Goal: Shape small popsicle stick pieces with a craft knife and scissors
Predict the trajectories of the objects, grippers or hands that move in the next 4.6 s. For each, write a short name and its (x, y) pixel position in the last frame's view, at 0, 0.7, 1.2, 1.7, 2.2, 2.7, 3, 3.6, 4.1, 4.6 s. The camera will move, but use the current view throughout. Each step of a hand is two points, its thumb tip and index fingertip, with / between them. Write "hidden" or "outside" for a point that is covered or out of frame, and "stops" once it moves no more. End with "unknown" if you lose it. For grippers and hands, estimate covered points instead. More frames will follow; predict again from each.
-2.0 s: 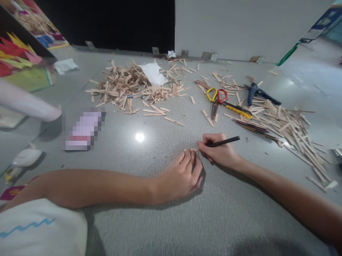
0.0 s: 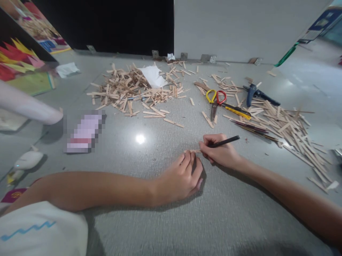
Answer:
black pen: (221, 143) (221, 143) (221, 142) (220, 143) (221, 141) (220, 142) (220, 142) (222, 141) (224, 142) (209, 129)
right hand: (194, 145)/(208, 154) (195, 144)/(208, 154) (195, 145)/(209, 153) (197, 145)/(208, 154) (197, 145)/(208, 153) (196, 145)/(208, 154) (197, 146)/(208, 154) (196, 145)/(209, 153) (194, 143)/(205, 150) (205, 133)/(204, 121)

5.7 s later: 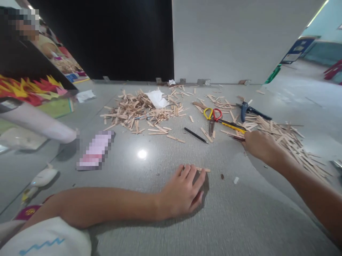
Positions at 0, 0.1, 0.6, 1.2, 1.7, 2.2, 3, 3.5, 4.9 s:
small popsicle stick piece: (200, 169) (201, 170) (206, 175) (199, 169) (198, 164) (198, 164) (199, 164) (199, 165) (201, 166)
slim black and gold craft knife: (243, 140) (243, 140) (241, 141) (242, 136) (242, 132) (228, 154) (225, 145) (223, 157) (224, 165)
right hand: (246, 141)/(245, 143) (247, 142)/(245, 143) (245, 142)/(241, 145) (224, 134)/(222, 135) (217, 132)/(222, 138) (208, 149)/(210, 152) (222, 139)/(216, 154) (203, 154)/(205, 159) (203, 161)/(206, 168)

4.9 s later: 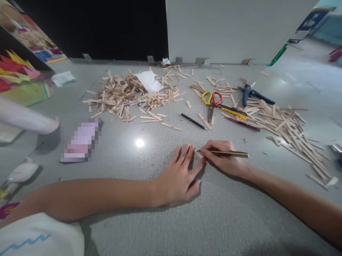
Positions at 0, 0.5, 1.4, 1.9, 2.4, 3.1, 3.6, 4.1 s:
slim black and gold craft knife: (223, 153) (223, 154) (224, 166) (224, 166) (225, 161) (223, 132) stops
left hand: (200, 183)/(205, 157) (199, 182)/(205, 157) (203, 190)/(204, 163) (202, 188)/(205, 159) stops
right hand: (201, 150)/(203, 157) (200, 148)/(209, 159) (203, 158)/(208, 166) (204, 156)/(210, 167) (205, 152)/(214, 162) (212, 132)/(210, 142) (218, 126)/(214, 141) (218, 125)/(217, 144)

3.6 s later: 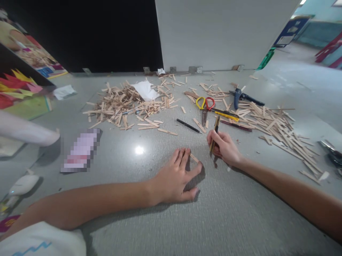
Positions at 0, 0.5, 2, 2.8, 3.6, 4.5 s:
slim black and gold craft knife: (214, 137) (216, 137) (219, 154) (219, 154) (217, 154) (220, 166)
right hand: (210, 129)/(209, 143) (210, 128)/(211, 146) (194, 151)/(203, 160) (196, 151)/(206, 161) (196, 149)/(209, 159) (200, 155)/(208, 166)

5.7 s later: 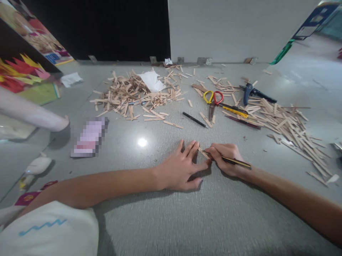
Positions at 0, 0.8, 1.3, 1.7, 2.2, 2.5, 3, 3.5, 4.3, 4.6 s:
small popsicle stick piece: (204, 154) (195, 147) (188, 155) (203, 154) stops
slim black and gold craft knife: (229, 160) (236, 151) (232, 152) (234, 149) (229, 152) (227, 152) (226, 154) (227, 158) (226, 155) (225, 155)
left hand: (201, 180)/(209, 162) (187, 154)/(191, 156) (186, 162)/(189, 156) (199, 167)/(202, 157) (200, 173)/(209, 157) (200, 173)/(208, 157) (202, 176)/(211, 159) (202, 171)/(210, 158) (200, 175)/(210, 159) (200, 176)/(210, 160)
right hand: (208, 149)/(210, 161) (221, 135)/(212, 146) (207, 140)/(213, 152) (208, 138)/(213, 150) (204, 143)/(214, 155) (203, 143)/(212, 155) (204, 144)/(214, 155) stops

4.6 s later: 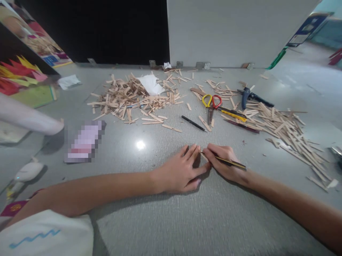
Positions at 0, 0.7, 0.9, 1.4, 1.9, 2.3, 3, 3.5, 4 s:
slim black and gold craft knife: (225, 160) (226, 166) (227, 166) (229, 163) (226, 161) (226, 160) (225, 158) (227, 165) (228, 166)

